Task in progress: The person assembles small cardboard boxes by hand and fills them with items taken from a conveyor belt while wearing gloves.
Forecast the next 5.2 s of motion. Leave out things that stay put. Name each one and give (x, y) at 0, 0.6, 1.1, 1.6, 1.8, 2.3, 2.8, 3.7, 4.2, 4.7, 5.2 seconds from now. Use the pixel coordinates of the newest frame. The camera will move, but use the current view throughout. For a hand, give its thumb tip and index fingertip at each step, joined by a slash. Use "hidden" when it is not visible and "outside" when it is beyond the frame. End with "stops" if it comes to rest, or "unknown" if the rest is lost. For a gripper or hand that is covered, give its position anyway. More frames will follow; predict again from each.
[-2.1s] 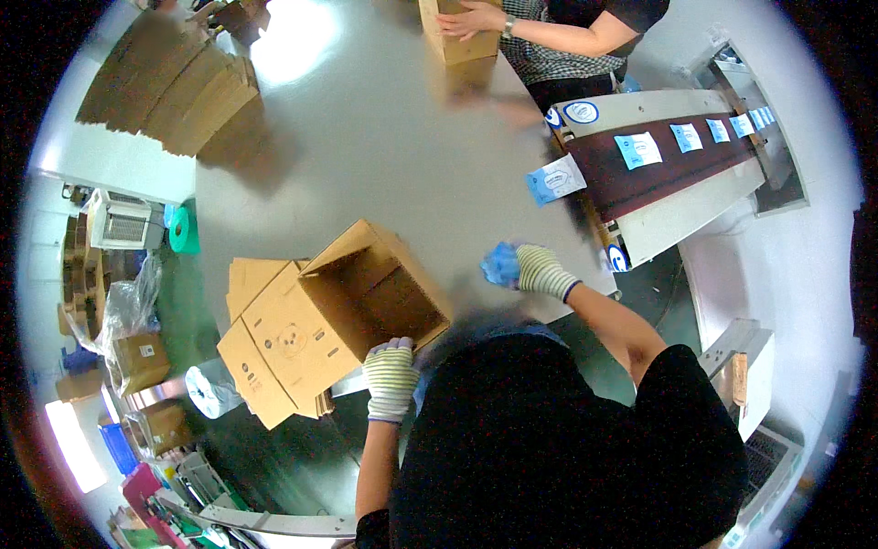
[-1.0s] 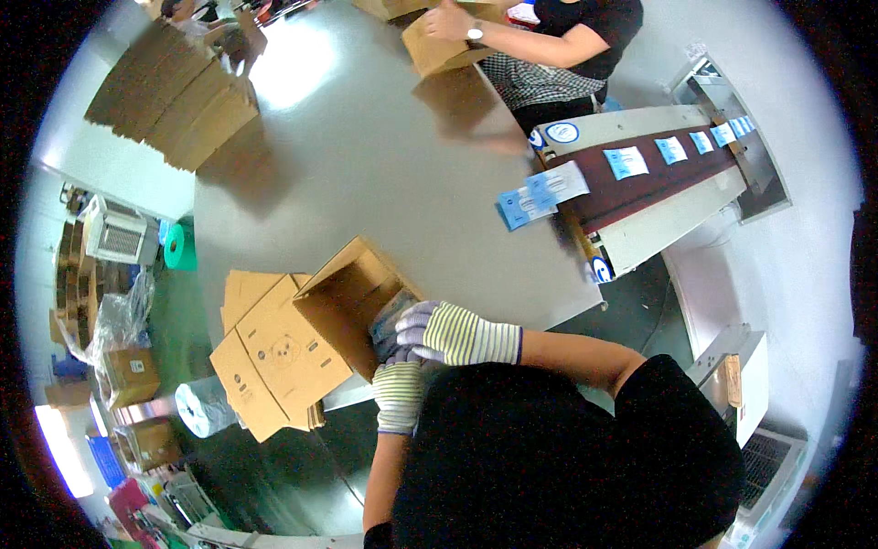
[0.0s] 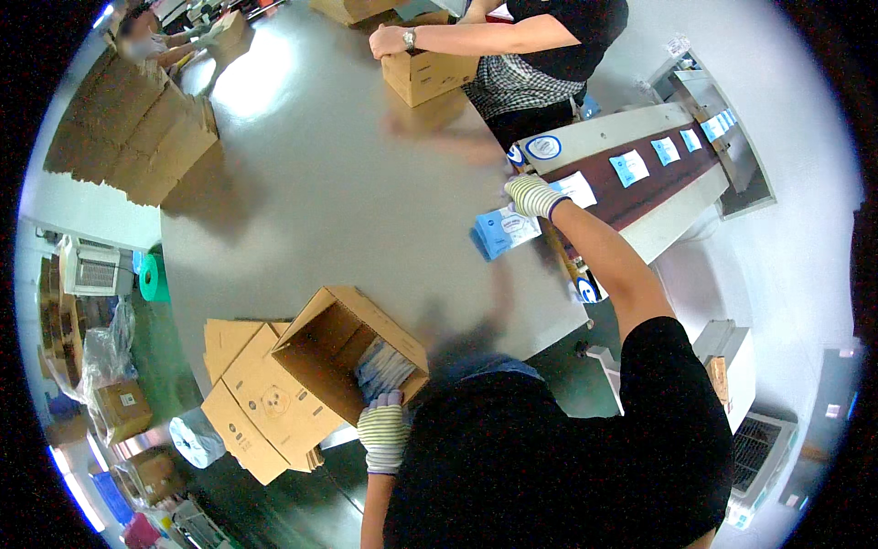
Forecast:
small cardboard box: (348, 351) (348, 356) (354, 341) (359, 341) (353, 340) (349, 344) (348, 351) (353, 354) (355, 341) (363, 331) (325, 227)
bunch of blue and white packets: (506, 229) (495, 266) (443, 344) (367, 361) (369, 357) (369, 357) (369, 357) (369, 357) (369, 357) hidden hidden
bunch of blue and white packets: hidden hidden (510, 233) (510, 233) (510, 233) (510, 233) (505, 229) (494, 266) (448, 317) (341, 344) (278, 242)
left hand: (403, 406)/(398, 396) (402, 407)/(397, 397) (412, 404)/(406, 396) (420, 410)/(415, 400) (420, 411)/(412, 404) (406, 404)/(401, 390) (404, 404)/(398, 396) (406, 407)/(401, 396) (408, 401)/(404, 393) (410, 407)/(405, 398) (349, 398)/(332, 380)
right hand: (514, 208)/(511, 194) (498, 266)/(500, 251) (455, 355)/(442, 306) (377, 385)/(380, 378) (401, 402)/(397, 393) (451, 341)/(438, 328) (520, 218)/(516, 209) (498, 273)/(500, 269) (451, 339)/(446, 291) (369, 392)/(345, 361) (332, 267)/(323, 249)

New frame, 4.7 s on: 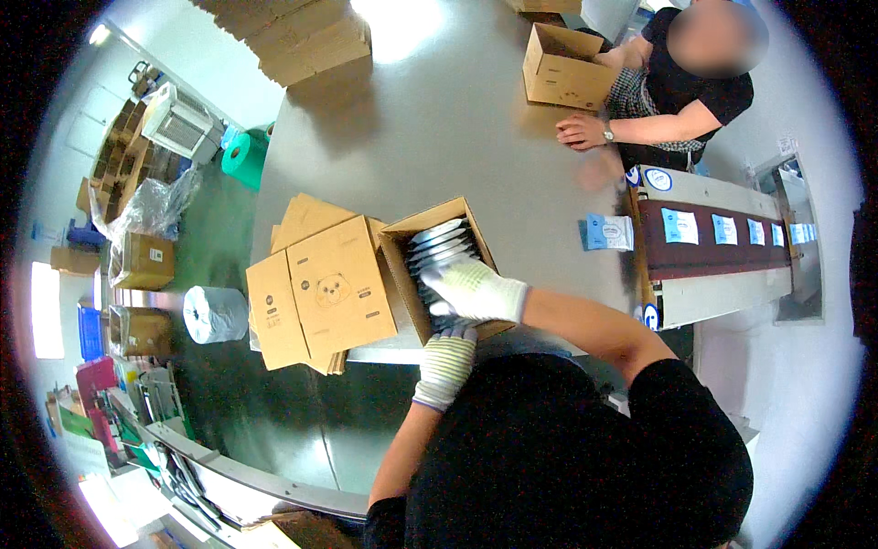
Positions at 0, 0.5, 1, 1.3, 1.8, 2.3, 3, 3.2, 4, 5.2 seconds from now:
small cardboard box: (442, 269) (440, 170) outside stops
small cardboard box: (321, 292) (321, 292) (320, 298) (326, 273) (460, 294) (460, 294) (432, 318) (425, 303) (414, 294) (429, 272)
bunch of blue and white packets: (442, 253) (420, 145) hidden hidden hidden hidden hidden hidden hidden hidden
left hand: (465, 347)/(465, 337) (424, 305)/(422, 278) (377, 343)/(370, 347) (384, 338)/(379, 337) (326, 323)/(332, 303) (399, 328)/(366, 292) (450, 323)/(443, 317) (417, 297)/(414, 285) (390, 313)/(392, 314) (431, 334)/(430, 330)
right hand: (440, 312)/(431, 275) (456, 190)/(454, 172) (373, 276)/(393, 281) (398, 289)/(397, 278) (545, 288)/(542, 259) (523, 278)/(528, 244) (486, 343)/(495, 319) (460, 312)/(478, 296) (485, 257)/(496, 226) (616, 511)/(694, 483)

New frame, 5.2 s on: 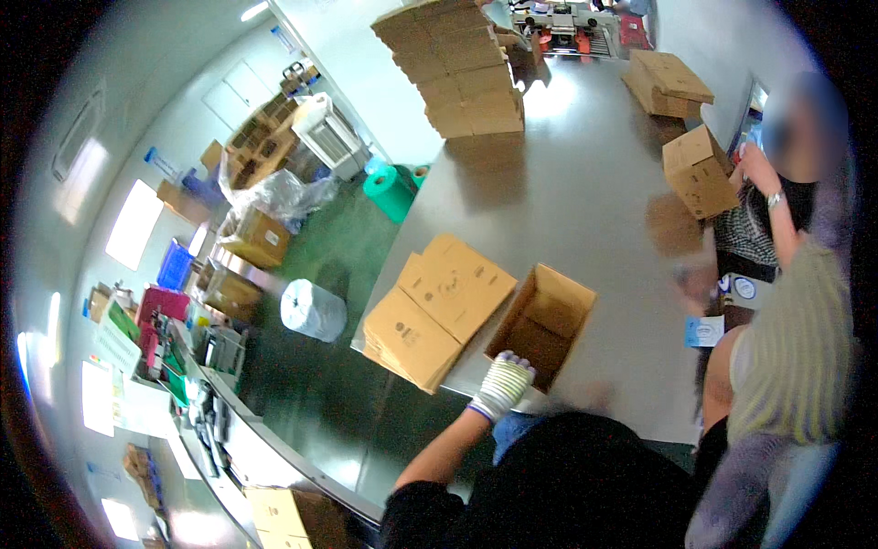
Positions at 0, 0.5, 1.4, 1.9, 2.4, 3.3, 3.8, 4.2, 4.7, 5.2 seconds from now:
small cardboard box: (542, 327) (534, 344) (532, 335) (524, 333) (531, 327) (527, 324) (527, 325) (525, 327) (533, 332) (531, 336)
left hand: (528, 376)/(528, 373) (524, 396)/(524, 393) (530, 391)/(531, 384) (513, 391)/(522, 385) (534, 395)/(524, 389) (527, 393)/(514, 386) stops
right hand: (665, 411)/(686, 302) (679, 371)/(688, 286) (747, 446)/(782, 383) (661, 435)/(677, 398) (535, 394)/(527, 373) (546, 381)/(548, 381) (543, 383)/(546, 383) (542, 385)/(544, 384) (612, 370)/(619, 356) (704, 325)/(710, 318)

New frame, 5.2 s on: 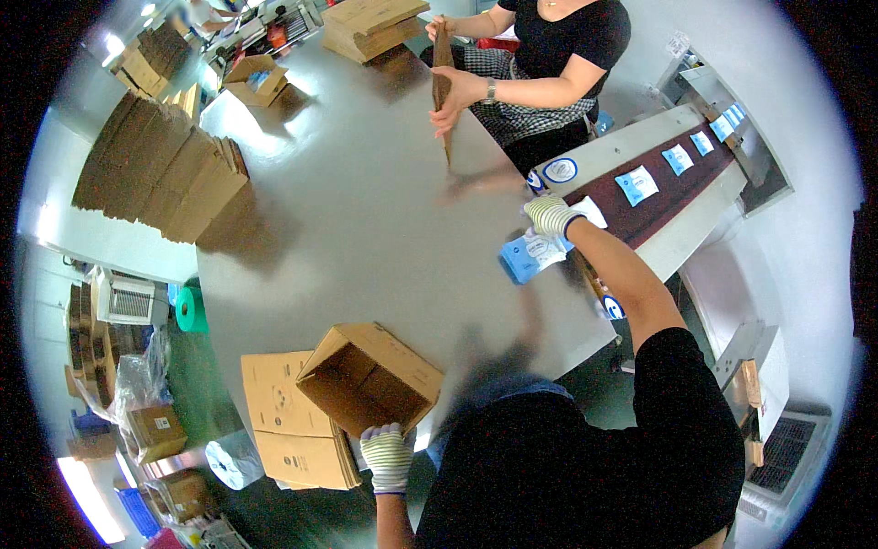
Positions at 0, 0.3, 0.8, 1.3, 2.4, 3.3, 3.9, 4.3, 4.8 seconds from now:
small cardboard box: (370, 380) (366, 379) (357, 400) (362, 436) (386, 406) (365, 397) (359, 424) (372, 449) (355, 457)
bunch of blue and white packets: (532, 254) (531, 254) (488, 364) (395, 415) (419, 398) (419, 398) (419, 398) hidden hidden
bunch of blue and white packets: hidden hidden (534, 260) (534, 260) (534, 260) (536, 253) (483, 352) (385, 387) (404, 385)
left hand: (412, 432)/(398, 435) (415, 432)/(401, 433) (426, 426)/(416, 424) (444, 419)/(441, 416) (437, 433)/(429, 430) (429, 429)/(427, 427) (436, 425)/(434, 423) (453, 419)/(450, 413) (442, 425)/(439, 417)
right hand: (531, 227)/(533, 215) (543, 251)/(539, 243) (507, 374)/(500, 340) (409, 402)/(383, 387) (543, 257)/(536, 227) (544, 249)/(545, 244) (491, 362)/(482, 350) (404, 389)/(367, 365) (430, 404)/(401, 376)

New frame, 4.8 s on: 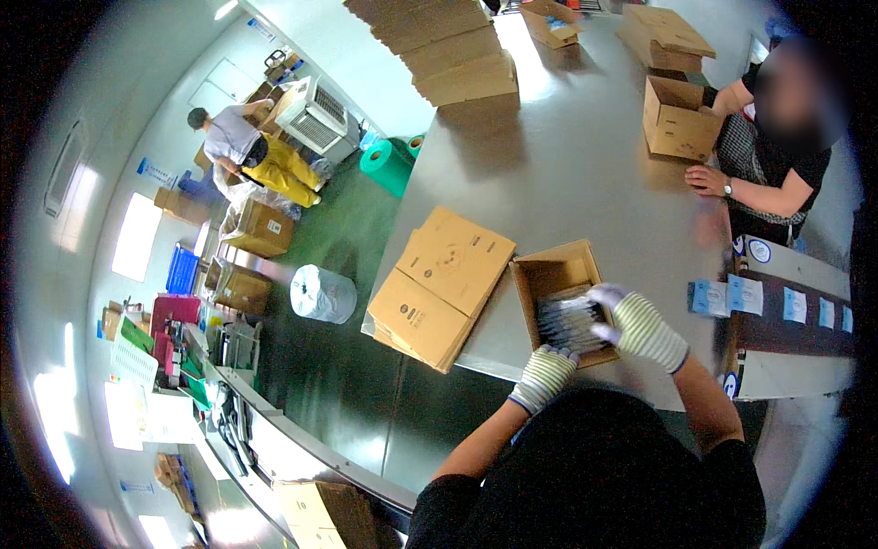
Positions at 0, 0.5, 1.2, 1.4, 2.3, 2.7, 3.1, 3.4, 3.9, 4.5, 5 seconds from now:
small cardboard box: (564, 305) (569, 297) (582, 288) (582, 288) (565, 295) (563, 300) (572, 198) (558, 42) stops
small cardboard box: (440, 287) (440, 287) (440, 287) (440, 287) (440, 287) (440, 287) (440, 287) (446, 279) (448, 286) (581, 310) (590, 317)
bunch of blue and white packets: (709, 298) (709, 298) (709, 298) (713, 293) (573, 290) (566, 290) (564, 180) hidden hidden hidden hidden
left hand: (568, 368)/(569, 362) (561, 365)/(563, 361) (561, 368)/(560, 360) (564, 369)/(563, 359) (571, 365)/(571, 362) (565, 375)/(566, 368) (527, 337)/(526, 309) (447, 354)/(428, 340) (420, 350)/(413, 349) (508, 331)/(488, 312) (527, 320)/(497, 293)
right hand: (599, 332)/(595, 296) (735, 304)/(740, 288) (737, 290)/(736, 276) (720, 302)/(721, 288) (583, 311)/(582, 278) (574, 372)/(579, 354) (593, 225)/(593, 214) (503, 186)/(506, 170) (496, 259)/(512, 234) (669, 262)/(664, 252) (670, 282)/(671, 274)

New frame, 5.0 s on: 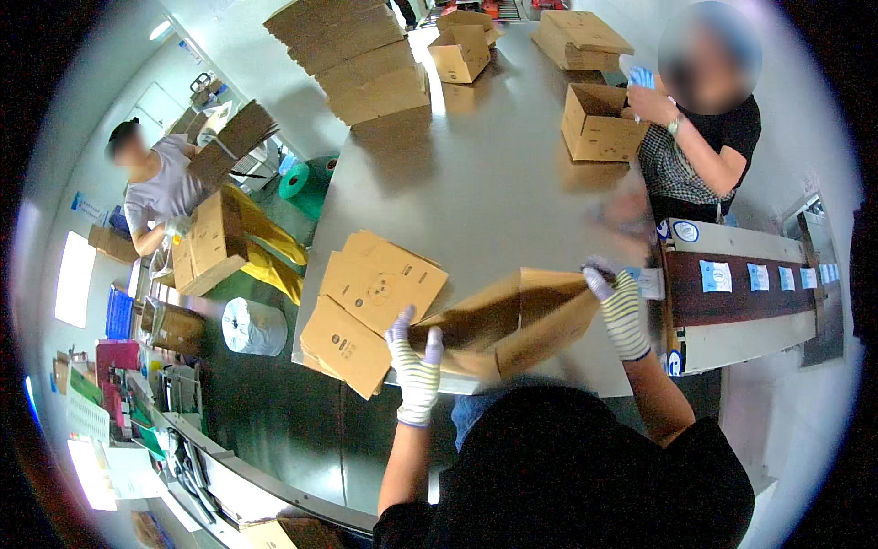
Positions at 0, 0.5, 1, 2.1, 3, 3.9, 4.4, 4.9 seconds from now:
small cardboard box: (505, 324) (482, 343) (469, 327) (477, 328) (463, 303) (465, 300) (458, 300) (457, 300)
left hand: (437, 337)/(404, 315) (498, 346)/(502, 335) (481, 334)/(477, 321) (456, 384)/(458, 370) (460, 366)/(455, 364) (468, 368)/(460, 361) stops
right hand: (581, 278)/(582, 270) (537, 361)/(541, 337) (489, 312)/(489, 300) (506, 360)/(511, 346) (489, 356)/(504, 349) stops

